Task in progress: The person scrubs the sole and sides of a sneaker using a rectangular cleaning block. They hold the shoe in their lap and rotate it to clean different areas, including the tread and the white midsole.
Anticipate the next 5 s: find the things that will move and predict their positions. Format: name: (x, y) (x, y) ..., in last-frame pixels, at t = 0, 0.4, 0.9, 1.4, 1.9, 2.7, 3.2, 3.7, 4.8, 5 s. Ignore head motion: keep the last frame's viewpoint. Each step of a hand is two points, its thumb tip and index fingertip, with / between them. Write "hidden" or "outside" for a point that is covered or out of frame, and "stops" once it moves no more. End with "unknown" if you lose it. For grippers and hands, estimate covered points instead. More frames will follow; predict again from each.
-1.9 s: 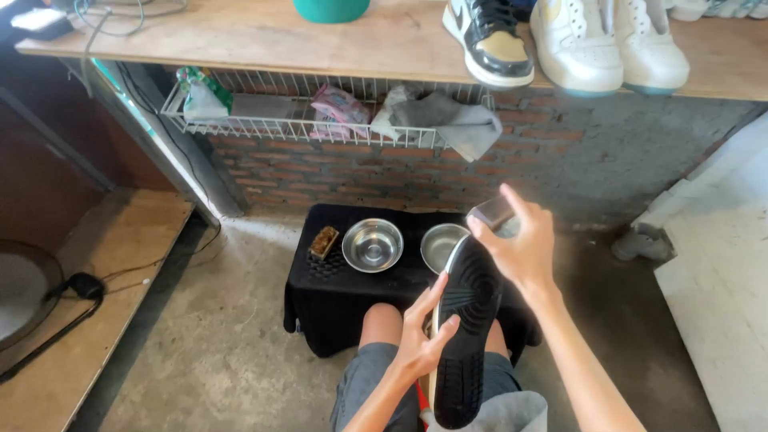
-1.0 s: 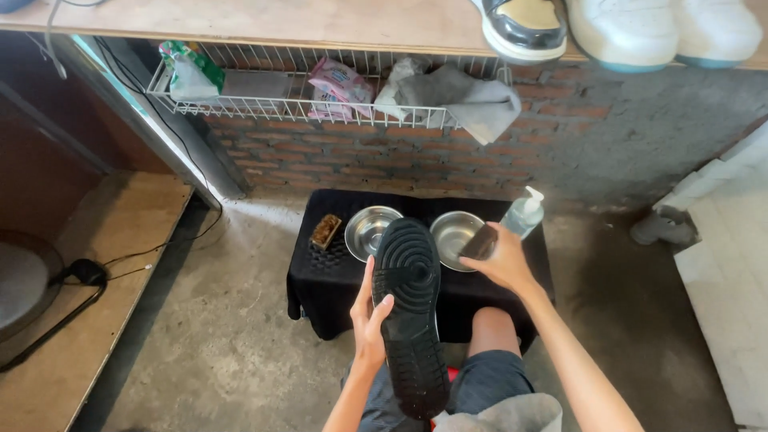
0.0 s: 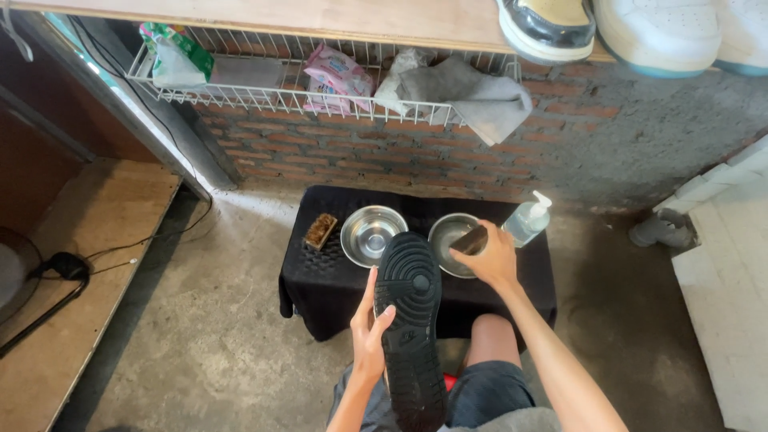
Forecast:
black-soled sneaker: (412, 332) (415, 333) (432, 344) (437, 349) (435, 363) (441, 355) (442, 379) (454, 361) (454, 360) (456, 367)
rectangular brown cleaning brush: (469, 240) (490, 227) (469, 267) (467, 278) (446, 323) (479, 285) (449, 339) (490, 257) (456, 284) (479, 260)
left hand: (392, 306)/(373, 267) (395, 302)/(378, 265) (414, 307)/(400, 270) (422, 310)/(414, 273) (421, 311)/(413, 273) (428, 316)/(422, 274) (431, 319)/(428, 280) (440, 324)/(436, 280) (443, 322)/(437, 276) (446, 328)/(440, 280)
right hand: (453, 243)/(481, 216) (474, 227)/(503, 212) (449, 286)/(481, 240) (449, 294)/(477, 250) (432, 341)/(452, 287) (462, 302)/(489, 250) (440, 368)/(441, 302) (476, 277)/(492, 224) (439, 310)/(477, 241) (465, 279)/(480, 221)

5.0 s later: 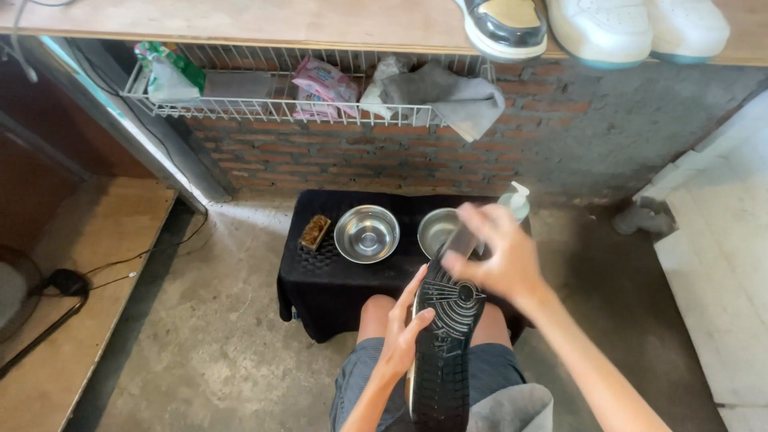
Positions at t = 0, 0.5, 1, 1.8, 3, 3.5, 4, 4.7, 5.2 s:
black-soled sneaker: (444, 342) (438, 353) (447, 340) (447, 339) (438, 336) (436, 328) (442, 327) (437, 328) (441, 334)
rectangular brown cleaning brush: (460, 244) (426, 296) (473, 226) (458, 253) (486, 260) (471, 309) (495, 260) (463, 312) (459, 268)
left hand: (433, 307)/(426, 265) (423, 312)/(424, 259) (437, 310)/(429, 270) (438, 310)/(428, 267) (424, 305)/(418, 264) (420, 295)/(412, 253) (429, 295)/(420, 255) (428, 292)/(421, 253) (428, 295)/(427, 259)
right hand: (448, 260)/(459, 209) (416, 322)/(428, 258) (456, 243)/(472, 199) (444, 268)/(463, 222) (475, 278)/(493, 226) (459, 328)/(467, 275) (480, 284)/(496, 224) (448, 329)/(466, 275) (452, 292)/(460, 227)

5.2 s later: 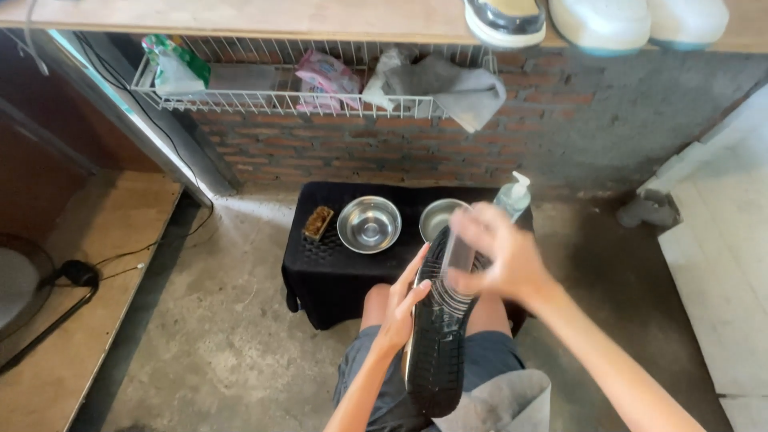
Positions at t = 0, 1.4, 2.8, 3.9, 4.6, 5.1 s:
black-soled sneaker: (440, 319) (444, 318) (433, 277) (433, 284) (435, 296) (433, 297)
rectangular brown cleaning brush: (458, 254) (441, 253) (428, 340) (441, 344) (456, 328) (465, 283)
left hand: (428, 281)/(427, 246) (438, 290)/(428, 239) (410, 254)/(411, 231) (411, 250)/(414, 223) (415, 259)/(419, 235) (403, 251)/(404, 226)
right hand: (451, 277)/(459, 215) (426, 274)/(444, 211) (428, 369)/(411, 306) (440, 381)/(418, 319) (454, 357)/(445, 297) (449, 318)/(460, 249)

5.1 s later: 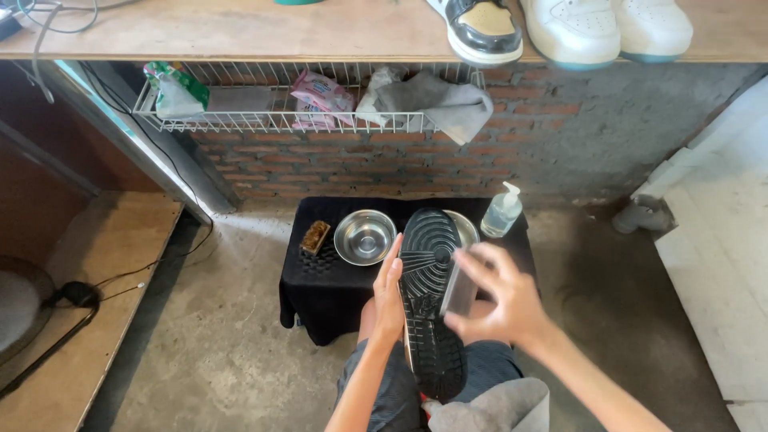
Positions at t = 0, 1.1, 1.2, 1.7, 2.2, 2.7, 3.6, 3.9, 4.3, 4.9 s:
black-soled sneaker: (430, 305) (413, 286) (421, 292) (414, 285) (420, 285) (424, 292) (429, 302) (424, 300) (430, 302) (421, 285)
rectangular brown cleaning brush: (460, 289) (432, 312) (449, 267) (425, 367) (442, 329) (455, 281) (455, 269) (446, 298) (455, 275) (440, 359)
left hand: (398, 260)/(400, 235) (406, 269)/(397, 239) (412, 269)/(400, 236) (402, 261)/(388, 227) (410, 264)/(398, 231) (413, 265)/(400, 231) (416, 271)/(403, 235) (417, 272)/(403, 236) (417, 275)/(403, 239) (408, 263)/(398, 228)
right hand: (445, 325)/(453, 256) (423, 334)/(428, 278) (428, 296)/(443, 238) (411, 403)/(400, 336) (433, 363)/(431, 298) (440, 312)/(451, 250) (438, 305)/(446, 241) (430, 342)/(431, 272) (439, 305)/(445, 248) (429, 402)/(423, 344)

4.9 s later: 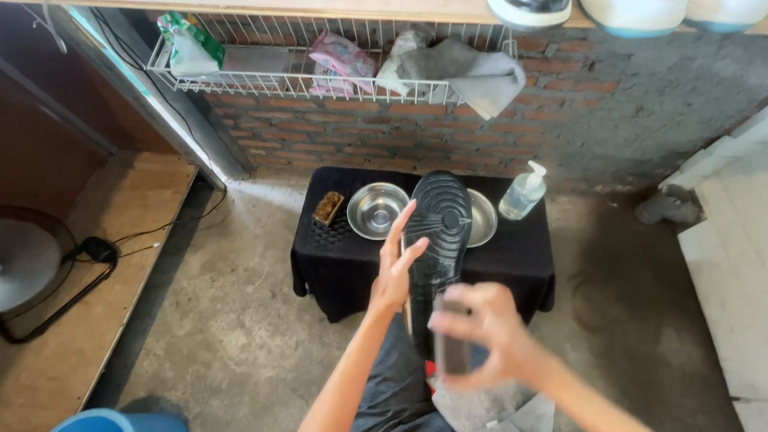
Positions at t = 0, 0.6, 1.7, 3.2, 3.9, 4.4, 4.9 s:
black-soled sneaker: (436, 264) (431, 246) (429, 238) (439, 247) (433, 240) (431, 235) (435, 246)
rectangular brown cleaning brush: (451, 340) (449, 333) (446, 326) (460, 323) (457, 316) (461, 307) (455, 300)
left hand: (424, 240)/(415, 203) (418, 224)/(406, 189) (416, 214)/(401, 175) (425, 221)/(413, 182) (422, 218)/(405, 177) (420, 212)/(400, 175) (427, 224)/(410, 186)
right hand: (437, 381)/(434, 323) (433, 375)/(434, 316) (428, 364)/(433, 304) (433, 359)/(455, 306) (437, 352)/(442, 292) (438, 337)/(459, 274) (433, 330)/(447, 268)

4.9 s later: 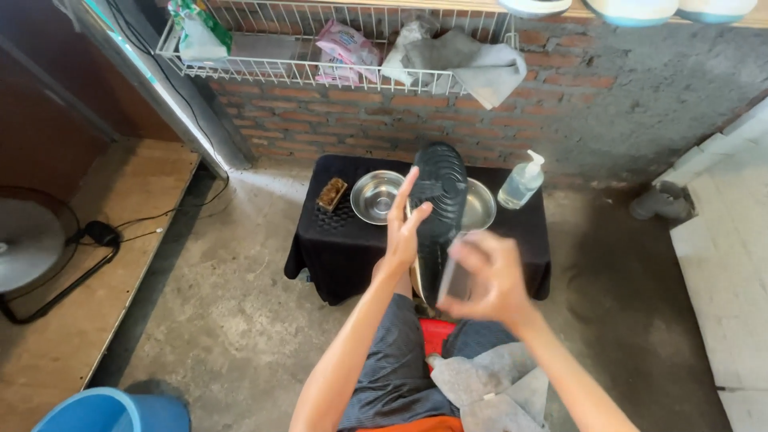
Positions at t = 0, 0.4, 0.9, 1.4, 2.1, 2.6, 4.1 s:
black-soled sneaker: (437, 227) (439, 229) (442, 230) (438, 242) (441, 269) (434, 263) (414, 230)
rectangular brown cleaning brush: (456, 276) (453, 266) (432, 291) (456, 245) (474, 210) (517, 196) hidden
light grey towel: (492, 389) (492, 389) (492, 389) (492, 389) (492, 389) (492, 389) (463, 332)
left hand: (430, 205)/(414, 169) (435, 209)/(421, 173) (434, 212)/(422, 178) (433, 218)/(421, 184) (439, 242)/(436, 209) (427, 232)/(421, 198) (400, 209)/(388, 173)
right hand: (435, 305)/(449, 245) (434, 303)/(445, 241) (417, 322)/(424, 264) (435, 277)/(454, 220) (449, 232)/(472, 180) (498, 202)/(524, 174) (415, 300)/(451, 279)

